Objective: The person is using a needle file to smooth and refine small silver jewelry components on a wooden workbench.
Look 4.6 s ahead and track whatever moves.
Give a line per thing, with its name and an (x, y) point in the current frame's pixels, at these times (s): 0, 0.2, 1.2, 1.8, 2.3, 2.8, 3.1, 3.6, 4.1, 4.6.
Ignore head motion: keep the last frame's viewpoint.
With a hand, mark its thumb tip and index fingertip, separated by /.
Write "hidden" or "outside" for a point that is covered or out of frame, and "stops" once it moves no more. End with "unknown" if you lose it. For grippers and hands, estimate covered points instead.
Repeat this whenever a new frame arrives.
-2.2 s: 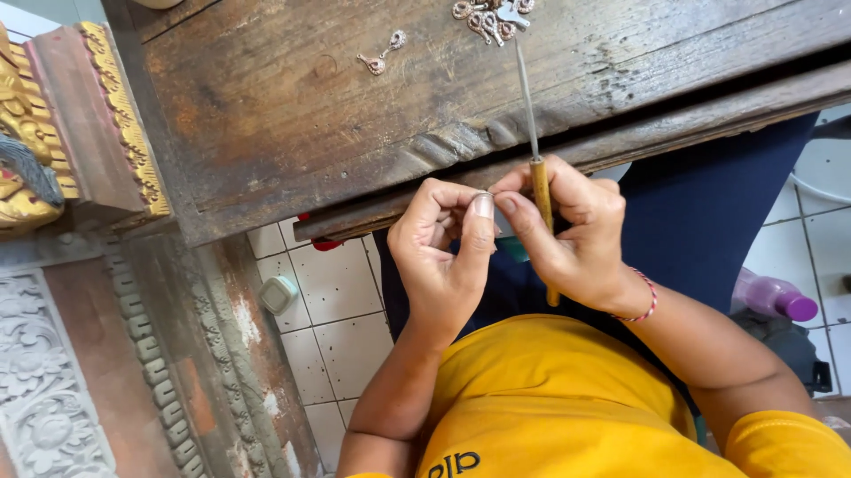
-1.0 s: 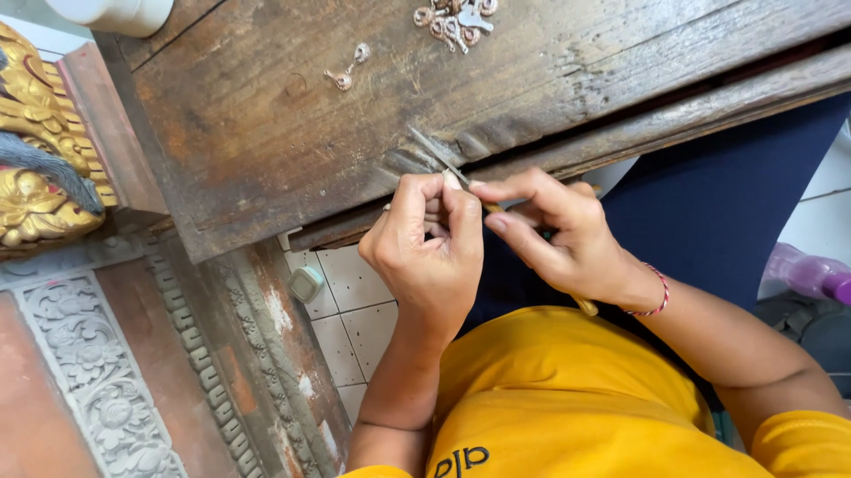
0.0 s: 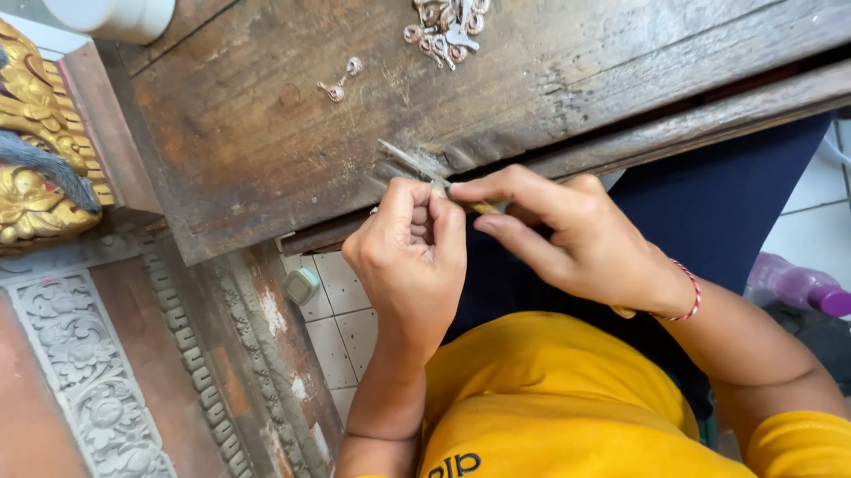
needle file with wooden handle: (484, 208) (525, 232) (480, 192) (503, 197) (508, 231) (484, 210) (514, 238) (517, 230) (529, 225) (507, 216)
small silver jewelry piece: (437, 185) (436, 180) (435, 223) (421, 199) (430, 187) (427, 187) (435, 187) (437, 188) (434, 183) (433, 182)
left hand: (435, 193)/(438, 219) (431, 191)/(436, 218) (432, 240)/(433, 245) (414, 210)/(426, 223) (426, 194)/(435, 210) (423, 195)/(440, 212) (432, 194)/(444, 213) (439, 195)/(442, 213) (433, 195)/(433, 223) (429, 194)/(425, 229)
right hand: (483, 224)/(458, 192) (532, 246)/(507, 220) (444, 216)/(449, 216) (502, 222)/(506, 157) (516, 247)/(502, 215) (490, 223)/(468, 190) (527, 251)/(507, 219) (524, 242)/(507, 212) (531, 239)/(516, 211) (503, 234)/(481, 200)

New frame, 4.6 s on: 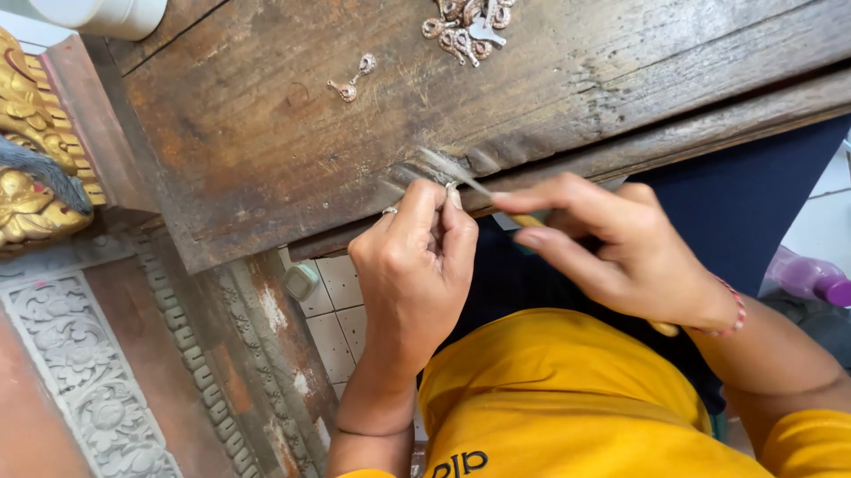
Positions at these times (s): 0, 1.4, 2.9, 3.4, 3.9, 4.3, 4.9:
needle file with wooden handle: (527, 220) (519, 204) (532, 242) (549, 240) (504, 213) (494, 210) (509, 193)
small silver jewelry piece: (449, 186) (456, 193) (459, 187) (461, 187) (455, 185) (453, 189) (455, 225)
left hand: (445, 198)/(441, 236) (453, 207)/(455, 201) (454, 195)/(459, 225) (455, 193)/(454, 228) (452, 196)/(447, 229) (451, 200)/(448, 226) (459, 233)/(455, 236)
right hand: (522, 240)/(499, 204) (515, 238)/(531, 173) (537, 255)/(519, 229) (558, 255)/(539, 227) (502, 231)/(480, 196) (515, 245)/(495, 213) (477, 213)/(516, 236)

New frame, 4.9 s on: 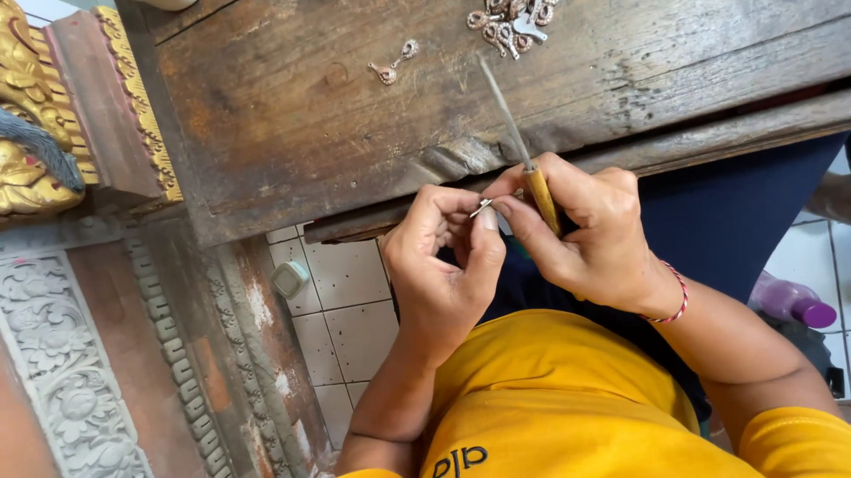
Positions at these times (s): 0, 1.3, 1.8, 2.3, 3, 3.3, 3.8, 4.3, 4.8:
needle file with wooden handle: (536, 179) (527, 211) (527, 208) (554, 247) (564, 230) (521, 219) (519, 218) (514, 210) (544, 246)
small silver jewelry piece: (481, 207) (480, 176) (478, 176) (485, 176) (480, 172) (480, 173) (479, 175) (481, 172) (484, 169)
left hand: (486, 214)/(481, 218) (480, 181)/(481, 217) (476, 185)/(478, 215) (475, 188)/(480, 215) (477, 180)/(480, 204) stops
right hand: (503, 197)/(539, 222) (528, 226)/(508, 188) (527, 225)/(505, 187) (545, 263)/(531, 222) (556, 247)/(549, 206) (544, 267)/(532, 224) (540, 267)/(529, 227) (534, 255)/(525, 219) (551, 265)/(535, 235)

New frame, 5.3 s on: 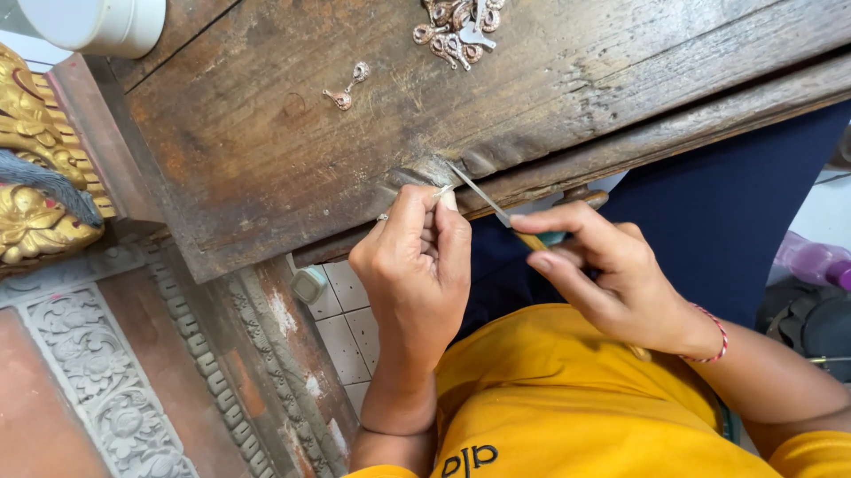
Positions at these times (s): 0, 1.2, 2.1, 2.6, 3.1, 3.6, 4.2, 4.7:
needle file with wooden handle: (527, 238) (499, 237) (538, 197) (532, 224) (520, 195) (516, 189) (539, 231) (471, 189)
small silver jewelry piece: (444, 190) (439, 191) (467, 233) (475, 238) (477, 230) (472, 224) (445, 192) (439, 193)
left hand: (441, 196)/(449, 222) (438, 200)/(446, 216) (462, 240)/(477, 263) (466, 240)/(471, 232) (469, 241)/(463, 238) (469, 240)/(468, 227) (448, 202)/(439, 200) (438, 202)/(445, 206)
right hand: (534, 261)/(515, 227) (495, 250)/(481, 215) (507, 231)/(498, 217) (499, 239)/(494, 235) (491, 231)/(491, 225) (488, 224)/(485, 218) (538, 253)/(528, 214) (509, 213)/(479, 195)

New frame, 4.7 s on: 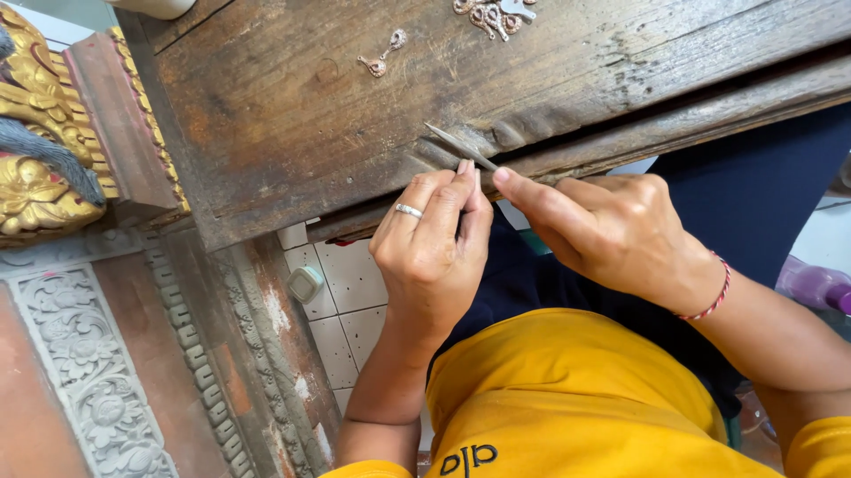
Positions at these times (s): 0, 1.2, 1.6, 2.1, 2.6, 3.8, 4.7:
needle file with wooden handle: (495, 169) (512, 179) (504, 175) (531, 198) (533, 206) (564, 158) (566, 168)
small silver jewelry piece: (468, 162) (478, 165) (478, 165) (478, 166) (474, 166) (480, 161) (520, 218)
left hand: (466, 172)/(474, 176) (474, 168)/(478, 187) (471, 168)/(477, 193) (472, 170)/(481, 197) (467, 171)/(481, 199) (475, 168)/(483, 184) (520, 240)/(515, 226)
right hand: (531, 196)/(503, 175) (567, 196)/(522, 183) (555, 202)/(512, 184) (573, 236)/(542, 209) (587, 239)/(543, 218) (558, 180)/(552, 139) (536, 201)/(541, 207)

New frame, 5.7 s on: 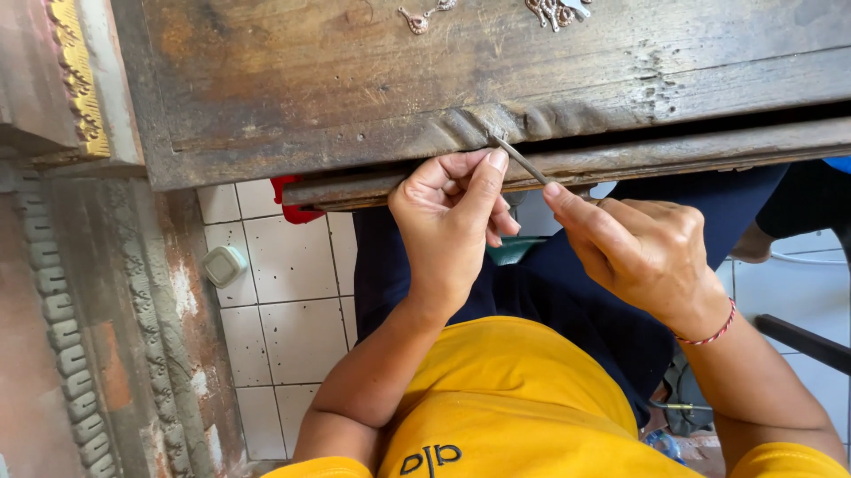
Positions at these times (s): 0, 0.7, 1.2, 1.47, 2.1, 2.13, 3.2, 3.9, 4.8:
needle file with wooden handle: (548, 185) (540, 186) (558, 207) (554, 221) (569, 211) (571, 217) (577, 200) (536, 152) (530, 169)
small silver jewelry piece: (497, 143) (506, 165) (509, 152) (512, 147) stops
left hand: (498, 156)/(501, 169) (513, 178)/(508, 181) (509, 161)/(503, 162) (507, 155)/(505, 160) (508, 149)/(510, 154) (508, 149)/(510, 155) (500, 150)/(514, 184) (497, 158)/(515, 167) (508, 145)/(513, 187)
right hand: (570, 206)/(551, 189) (534, 212)/(513, 164) (567, 228)/(556, 184) (568, 237)/(548, 203) (582, 225)/(555, 196) (581, 226)/(555, 198) (580, 221)/(551, 184) (578, 195)/(545, 159) (563, 203)/(534, 177)

